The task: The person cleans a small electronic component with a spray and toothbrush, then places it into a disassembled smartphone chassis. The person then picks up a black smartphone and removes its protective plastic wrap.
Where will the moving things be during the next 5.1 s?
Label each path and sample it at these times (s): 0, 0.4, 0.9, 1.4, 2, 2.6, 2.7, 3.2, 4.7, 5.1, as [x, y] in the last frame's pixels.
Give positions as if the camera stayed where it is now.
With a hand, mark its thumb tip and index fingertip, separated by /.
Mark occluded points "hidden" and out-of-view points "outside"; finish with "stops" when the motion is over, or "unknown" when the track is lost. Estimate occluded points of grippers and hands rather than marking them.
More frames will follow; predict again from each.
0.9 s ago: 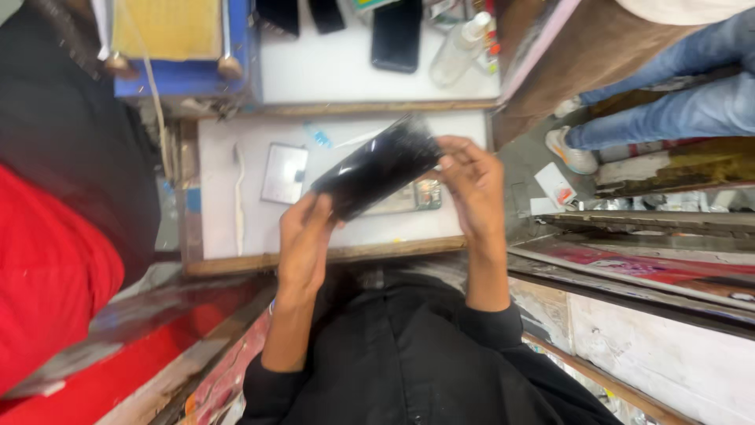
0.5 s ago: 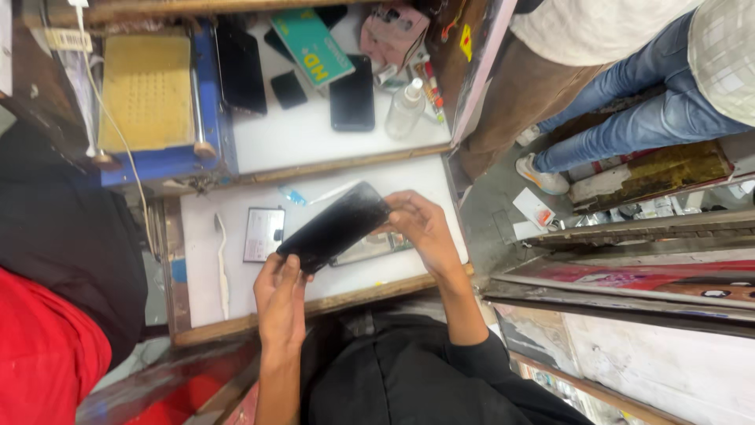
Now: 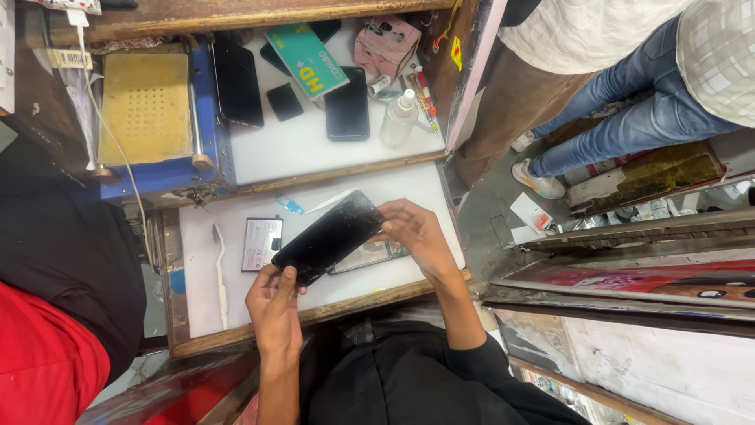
black smartphone screen assembly: [329, 238] [329, 235] [332, 243] [336, 239] [362, 228] [368, 245] stops
left hand: [291, 268]/[289, 264] [292, 267]/[296, 267] [295, 271]/[298, 265] [307, 278]/[306, 267] [340, 284]/[331, 267] [356, 296]/[357, 288] [356, 296]/[357, 288] [354, 294]/[355, 285] [349, 291]/[348, 283] [351, 289]/[351, 275]
right hand: [384, 225]/[374, 212] [385, 226]/[376, 214] [385, 223]/[376, 214] [389, 224]/[381, 206] [365, 236]/[361, 192] [372, 243]/[356, 208] [371, 243]/[356, 207] [359, 255]/[359, 205] stops

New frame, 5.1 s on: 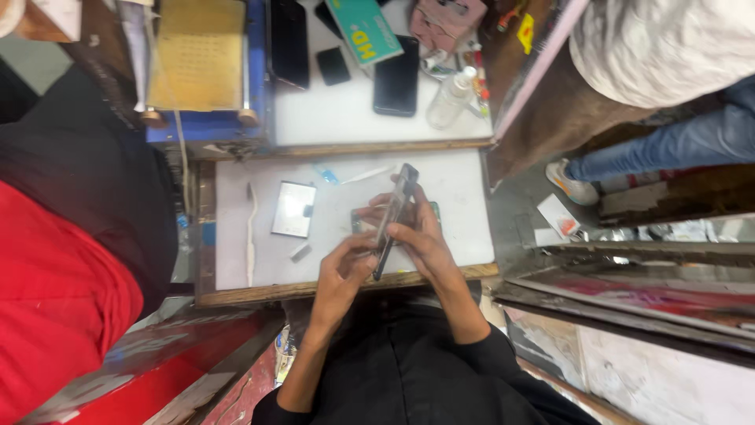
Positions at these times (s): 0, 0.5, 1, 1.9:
black smartphone screen assembly: [395, 221] [373, 207] [253, 97] [207, 80]
left hand: [374, 258]/[376, 244] [370, 259]/[350, 231] [273, 146]/[234, 129] [217, 67]/[179, 63]
right hand: [388, 226]/[394, 174] [387, 219]/[394, 171] [448, 196]/[449, 181] [456, 193]/[451, 191]

